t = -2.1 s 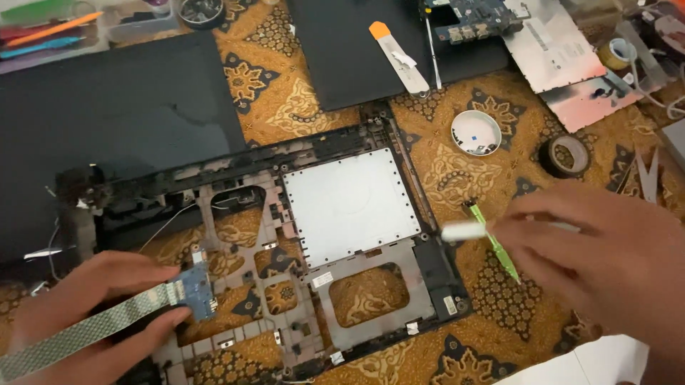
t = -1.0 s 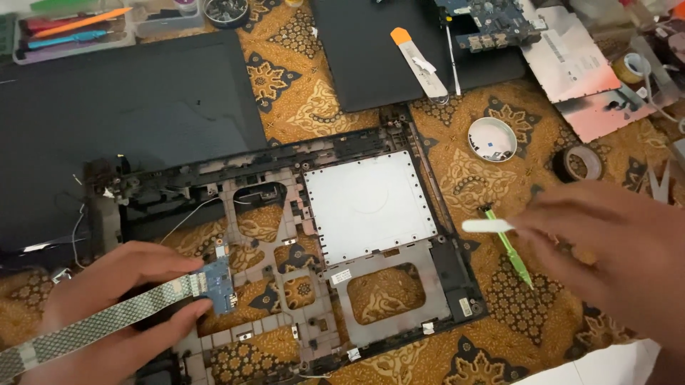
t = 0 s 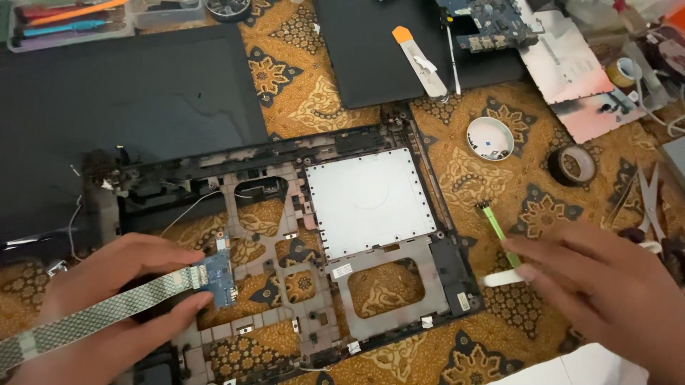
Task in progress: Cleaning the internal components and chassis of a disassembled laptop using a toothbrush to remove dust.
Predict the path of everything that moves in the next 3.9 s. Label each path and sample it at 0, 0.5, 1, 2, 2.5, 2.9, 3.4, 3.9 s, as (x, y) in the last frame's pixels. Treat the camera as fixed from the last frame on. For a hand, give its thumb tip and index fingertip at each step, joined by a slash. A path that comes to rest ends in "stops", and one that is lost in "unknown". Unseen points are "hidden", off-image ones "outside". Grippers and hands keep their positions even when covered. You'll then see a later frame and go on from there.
white toothbrush: (516, 276) (503, 316) (490, 313) (473, 276) (474, 262) (476, 271) (473, 260) (525, 263)
small blue circuit board with ribbon cable: (131, 302) (134, 300) (116, 308) stops
black laptop speaker module: (454, 275) (454, 275) (454, 275) (454, 275) (454, 275) (462, 285) (461, 281) (469, 287)
left hand: (198, 305)/(211, 244) (202, 302)/(214, 242) (204, 302)/(205, 249) (204, 296)/(208, 250) stops
right hand: (529, 277)/(509, 243) (521, 312)/(515, 302) (474, 337)/(467, 290) (452, 299)/(445, 246) (474, 273)/(435, 237) (482, 270)/(440, 237) (478, 267)/(443, 239) (480, 273)/(469, 255)

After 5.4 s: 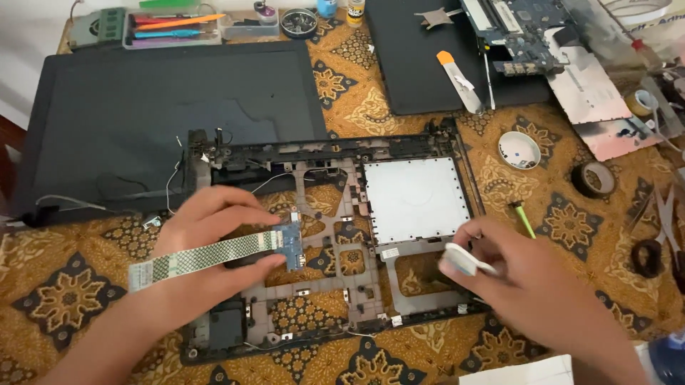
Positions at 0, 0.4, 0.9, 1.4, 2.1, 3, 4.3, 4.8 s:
white toothbrush: (473, 262) (521, 300) (507, 373) (511, 372) (511, 315) (508, 298) (488, 310) (488, 265)
small blue circuit board with ribbon cable: (219, 253) (227, 266) stops
black laptop speaker module: (460, 267) (463, 283) (449, 301) (451, 306) (454, 306) (458, 307) (449, 305) (457, 307)
left hand: (281, 256)/(280, 218) (247, 290)/(254, 193) (332, 316)/(322, 247) (436, 318)/(445, 283) stops
right hand: (445, 263)/(454, 262) (484, 307)/(479, 283) (479, 347)/(470, 313) (502, 344)/(484, 307) (545, 343)/(517, 313) (538, 315)/(504, 296) (521, 313)/(486, 300) (517, 271)/(484, 271)

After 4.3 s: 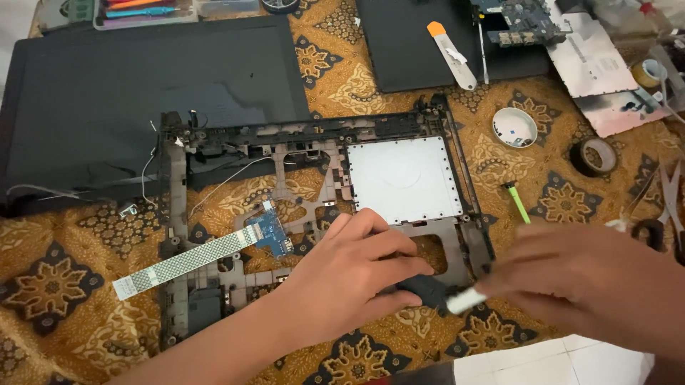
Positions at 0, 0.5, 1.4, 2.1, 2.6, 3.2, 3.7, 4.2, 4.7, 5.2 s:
white toothbrush: (475, 295) (475, 249) (482, 301) (462, 272) (494, 192) (494, 199) (506, 228) (505, 224) (495, 267) (469, 229)
black laptop speaker module: (428, 291) (435, 293) (439, 290) (434, 289) (442, 296) (429, 277) (430, 278) (430, 276) (433, 286) (435, 285)
left hand: (416, 305)/(430, 272) (416, 304)/(429, 270) (420, 299)/(432, 268) (418, 300)/(432, 267) (414, 291)/(453, 277) (410, 280)/(456, 285) (412, 282)/(463, 282) (414, 281)/(466, 280) (418, 300)/(425, 265) (415, 300)/(422, 251)
right hand: (509, 298)/(474, 284) (504, 254)/(471, 255) (504, 284)/(487, 289) (487, 261)/(472, 267) (486, 222)/(489, 214) (491, 228)/(473, 198) (498, 239)/(490, 249) (499, 238)/(490, 245) (488, 277)/(505, 273) (476, 246)/(478, 250)

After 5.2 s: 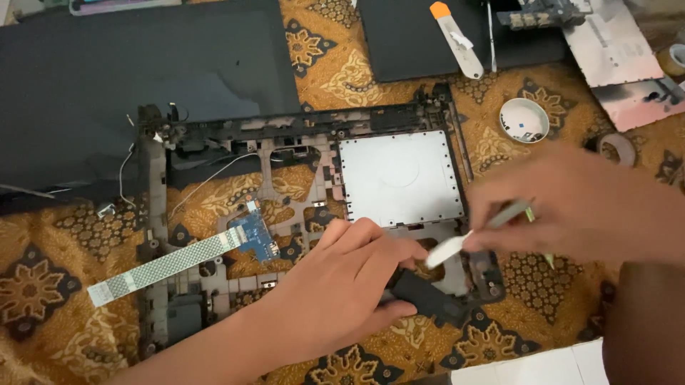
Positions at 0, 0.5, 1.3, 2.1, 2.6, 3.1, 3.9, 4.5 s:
white toothbrush: (471, 235) (432, 281) (480, 283) (497, 294) (516, 277) (489, 293) (500, 287) (500, 297)
left hand: (409, 314)/(417, 261) (404, 317)/(411, 248) (410, 317)/(415, 251) stops
right hand: (477, 254)/(480, 258) (443, 282)/(457, 280) (491, 293)/(505, 290) (502, 293)/(519, 294) (521, 285)/(533, 284) (499, 302)/(516, 294) (512, 294)/(527, 287) (512, 302)/(534, 298)

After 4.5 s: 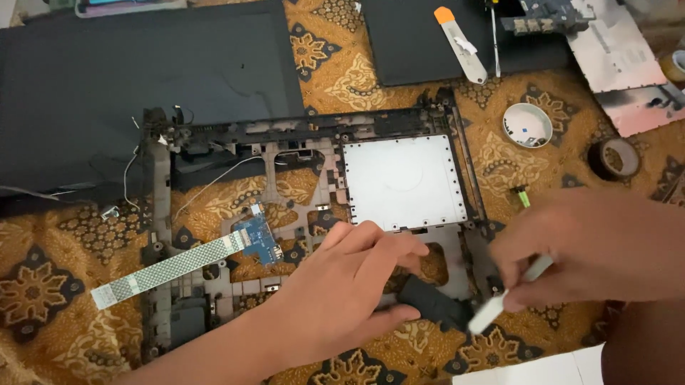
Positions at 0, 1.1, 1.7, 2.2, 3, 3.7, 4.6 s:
white toothbrush: (503, 299) (481, 256) (485, 289) (507, 287) (502, 292) (512, 305) (515, 305)
black laptop speaker module: (437, 304) (435, 301) (433, 305) (436, 304) (435, 303) (435, 304) (481, 270)
left hand: (416, 317)/(420, 252) (415, 317)/(421, 254) (414, 317)/(419, 254) (415, 315)/(419, 256) (415, 315)/(417, 259) (416, 314)/(419, 257) (492, 267)/(475, 250)
right hand: (515, 305)/(538, 301) (497, 271)/(500, 276) (506, 296)/(517, 296) (516, 292)/(527, 291) (515, 300)/(522, 301) (520, 315)/(544, 303) (485, 309)/(488, 262)

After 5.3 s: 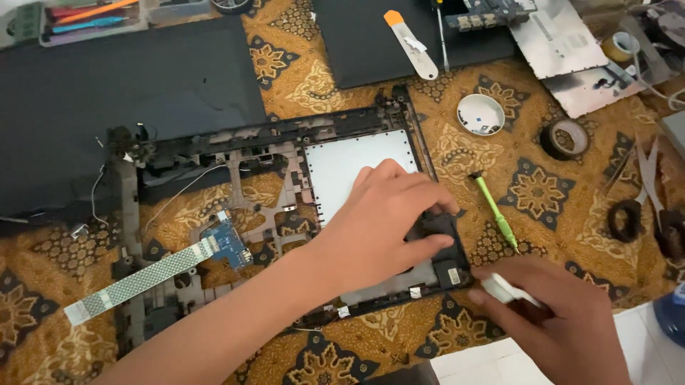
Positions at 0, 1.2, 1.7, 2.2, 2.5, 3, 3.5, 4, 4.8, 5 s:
white toothbrush: (511, 291) (477, 310) (478, 315) (473, 301) (467, 263) (462, 258) (467, 311) (514, 338) (493, 344) (500, 334)
black laptop speaker module: (446, 252) (443, 244) (441, 245) (441, 246) (442, 239) (443, 238) (436, 237) (442, 241) stops
left hand: (448, 243)/(450, 215) (425, 231)/(437, 215) (426, 229)/(432, 218) (427, 230)/(421, 227) (425, 228)/(423, 231) (424, 236)/(417, 237) (416, 263)/(419, 226) (419, 257)/(423, 233) (434, 293)/(444, 267) (407, 306)/(431, 272)
right hand: (480, 297)/(477, 277) (473, 303)/(451, 272) (465, 303)/(448, 268) (457, 290)/(443, 246) (460, 261)/(443, 224) (460, 252)/(443, 226) (482, 289)/(443, 259) (488, 297)/(474, 276) (502, 307)/(462, 279) (491, 314)/(461, 274)

